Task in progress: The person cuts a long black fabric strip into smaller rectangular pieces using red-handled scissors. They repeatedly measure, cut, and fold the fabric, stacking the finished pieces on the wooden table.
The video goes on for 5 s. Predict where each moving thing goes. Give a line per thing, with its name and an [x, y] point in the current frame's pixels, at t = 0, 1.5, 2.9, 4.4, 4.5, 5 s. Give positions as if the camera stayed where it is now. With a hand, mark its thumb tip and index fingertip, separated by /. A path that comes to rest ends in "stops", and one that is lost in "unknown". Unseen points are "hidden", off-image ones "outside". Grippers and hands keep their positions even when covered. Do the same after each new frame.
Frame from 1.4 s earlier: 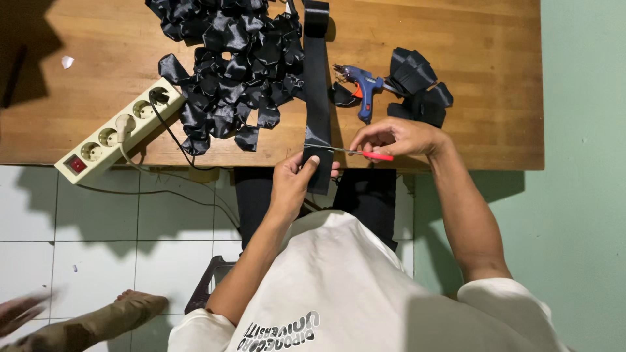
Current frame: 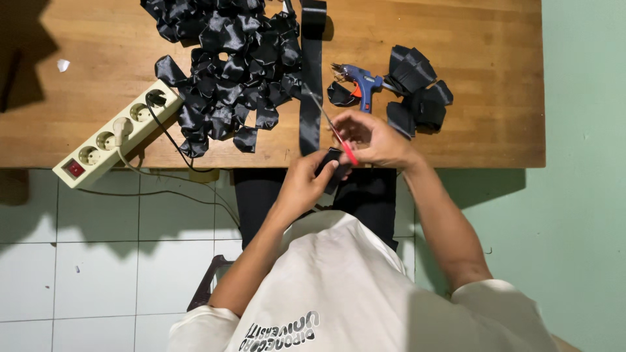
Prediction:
red-handled scissors: [337, 137] [351, 159] [383, 170] [349, 142] stops
folded black fabric bundle: [332, 170] [322, 118] [337, 140] [334, 126] [333, 120] [343, 133]
left hand: [333, 167]/[337, 169] [312, 129]/[317, 122] [318, 141]/[324, 139] [317, 136]/[318, 122] [323, 135]/[324, 131] [328, 150]/[332, 170]
right hand: [341, 173]/[332, 131] [348, 186]/[328, 159] [376, 192]/[354, 166] [349, 134]/[344, 128] [345, 139]/[341, 125] [357, 134]/[372, 103]

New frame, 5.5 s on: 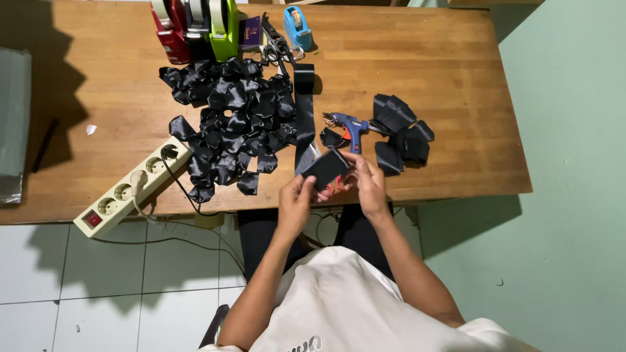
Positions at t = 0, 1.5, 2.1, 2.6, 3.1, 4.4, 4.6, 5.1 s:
red-handled scissors: [333, 183] [341, 197] [346, 189] [355, 185] [361, 185] [330, 166] stops
folded black fabric bundle: [326, 170] [295, 151] [313, 164] [317, 167] [327, 176] [321, 181] [324, 189] [336, 183]
left hand: [315, 183]/[322, 191] [288, 167]/[299, 170] [304, 176]/[313, 178] [304, 177]/[313, 181] [312, 182]/[318, 193] [306, 189]/[305, 201] [312, 189]/[310, 203] [328, 197]/[323, 204]
right hand: [360, 165]/[344, 160] [354, 231]/[328, 211] [357, 225]/[331, 201] [369, 214]/[345, 189] [377, 211]/[348, 184] [339, 191]/[328, 160] [316, 211]/[313, 174] [328, 189]/[325, 175]

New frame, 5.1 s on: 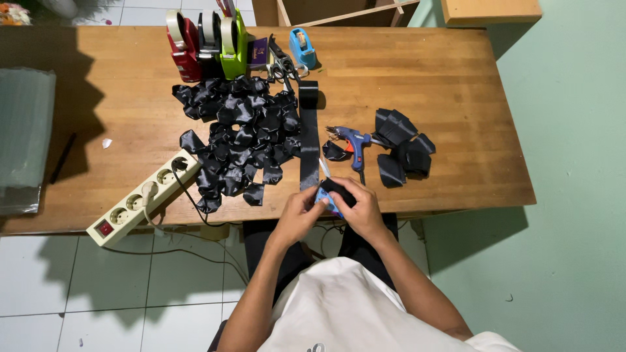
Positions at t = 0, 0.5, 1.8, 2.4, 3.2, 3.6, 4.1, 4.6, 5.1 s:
long black fabric strip with roll: [309, 137] [309, 137] [309, 137] [316, 144] [317, 157] [317, 157] [318, 157] [326, 161] [319, 160]
folded black fabric bundle: [338, 192] [346, 180] [390, 167] stops
small blue card template: [328, 201] [330, 191] [332, 190] [346, 176] [343, 187] hidden hidden hidden hidden
left hand: [331, 206]/[327, 212] [324, 201]/[321, 202] [324, 197]/[326, 192] [322, 207]/[328, 201] [328, 192]/[326, 194] [332, 195]/[330, 198] [332, 197]/[327, 201] [324, 194]/[307, 185] [320, 181]/[339, 176]
right hand: [331, 198]/[328, 184] [342, 186]/[336, 190] [336, 195]/[338, 189] [359, 183]/[357, 178] [347, 196]/[346, 196] [348, 192]/[352, 195] [350, 190]/[352, 197] [348, 195]/[351, 206] [343, 200]/[345, 206]

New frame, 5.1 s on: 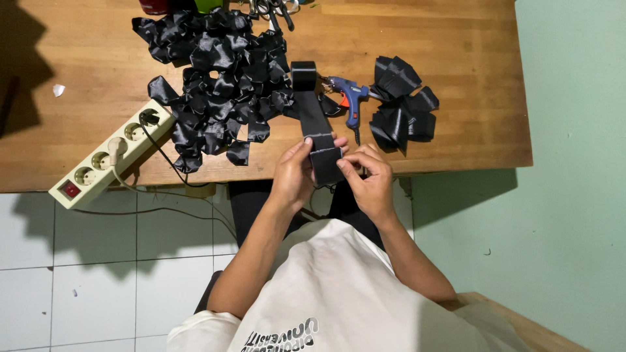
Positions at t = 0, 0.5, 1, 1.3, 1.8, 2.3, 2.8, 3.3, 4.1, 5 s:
long black fabric strip with roll: [312, 117] [307, 106] [311, 103] [311, 105] [308, 111] [310, 112] [309, 106] [309, 103] stops
left hand: [313, 142]/[334, 136] [318, 148]/[328, 144] [325, 148]/[334, 150] [321, 147]/[335, 146] [318, 153]/[326, 145] [321, 151]/[337, 143] [322, 151]/[337, 145] [324, 154]/[334, 146] [321, 148]/[328, 147] [318, 143]/[326, 146]
right hand: [338, 165]/[340, 171] [339, 163]/[334, 149] [333, 181]/[329, 177] [336, 174]/[336, 173] [338, 171]/[333, 152] [335, 179]/[333, 176] [335, 168]/[335, 172] [330, 183]/[327, 179] [327, 175]/[318, 167] [334, 171]/[325, 157]

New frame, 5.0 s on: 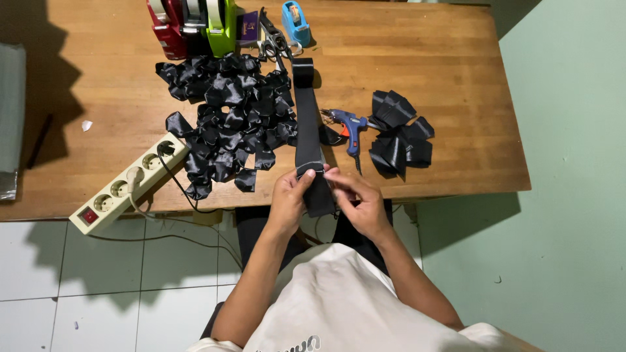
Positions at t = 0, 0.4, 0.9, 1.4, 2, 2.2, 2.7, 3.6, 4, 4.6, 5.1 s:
left hand: [318, 171]/[326, 173] [321, 174]/[331, 169] [328, 177]/[337, 179] [321, 174]/[329, 172] [314, 168]/[332, 168] [321, 171]/[332, 173] [318, 172]/[330, 167] [317, 172]/[326, 171] [319, 172]/[334, 168] [320, 172]/[330, 175] [322, 172]/[337, 169]
right hand: [333, 196]/[325, 184] [330, 201]/[325, 197] [335, 193]/[338, 190] [328, 199]/[320, 190] [333, 190]/[335, 189] [331, 192]/[332, 192] [330, 202]/[326, 199] [330, 201]/[322, 191] [337, 199]/[333, 196] [337, 194]/[331, 181] [337, 199]/[334, 197]

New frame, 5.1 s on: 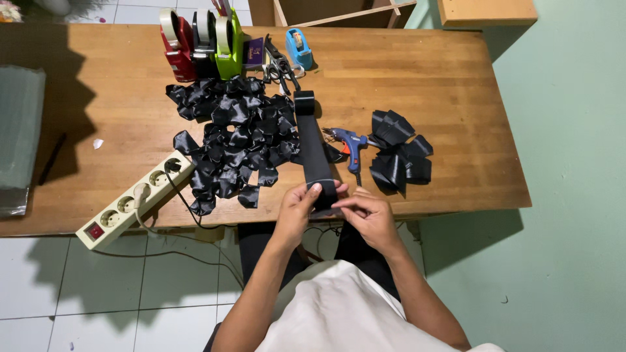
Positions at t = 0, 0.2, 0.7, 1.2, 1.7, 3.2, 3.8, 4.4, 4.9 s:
right hand: [339, 213]/[336, 212] [339, 208]/[340, 207] [332, 216]/[326, 208] [342, 207]/[339, 206] [343, 209]/[334, 193] [334, 216]/[332, 210] [340, 207]/[336, 198] [341, 208]/[341, 206] [334, 217]/[327, 208]

